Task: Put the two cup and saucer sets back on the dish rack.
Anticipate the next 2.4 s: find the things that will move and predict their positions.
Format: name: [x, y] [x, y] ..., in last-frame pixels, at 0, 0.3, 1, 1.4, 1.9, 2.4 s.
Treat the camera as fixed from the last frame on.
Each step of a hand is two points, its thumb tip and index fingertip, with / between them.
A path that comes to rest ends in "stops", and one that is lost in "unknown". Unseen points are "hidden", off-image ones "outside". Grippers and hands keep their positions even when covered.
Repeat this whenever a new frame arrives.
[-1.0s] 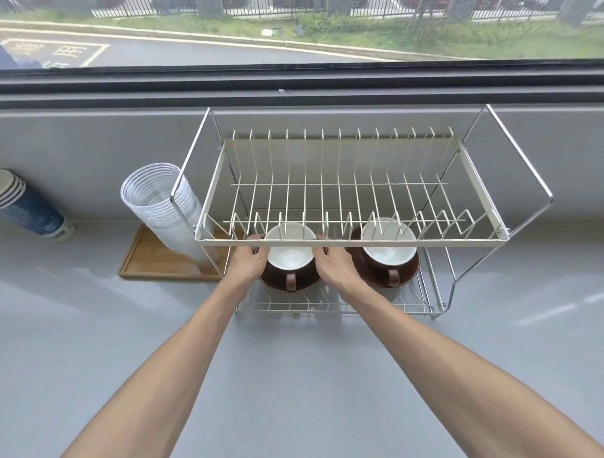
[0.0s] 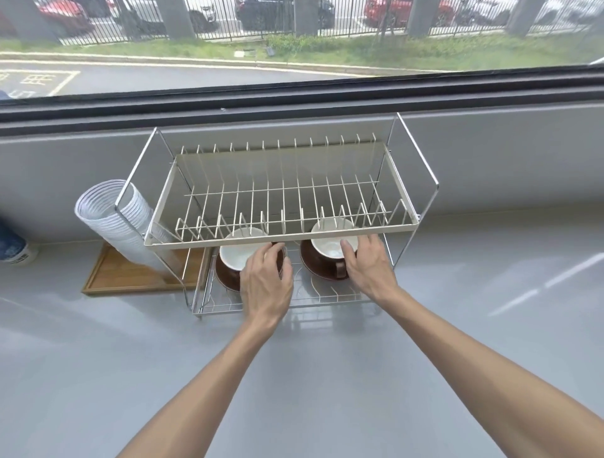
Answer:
left hand: [285, 258]/[281, 245] [323, 240]/[310, 237] [320, 246]/[309, 246] [275, 265]/[277, 268] [229, 249]/[218, 249] [236, 255]/[224, 246]
right hand: [346, 243]/[355, 247] [348, 228]/[355, 226] [358, 238]/[353, 247] [315, 245]/[320, 232] [264, 245]/[272, 244] [267, 248]/[275, 248]

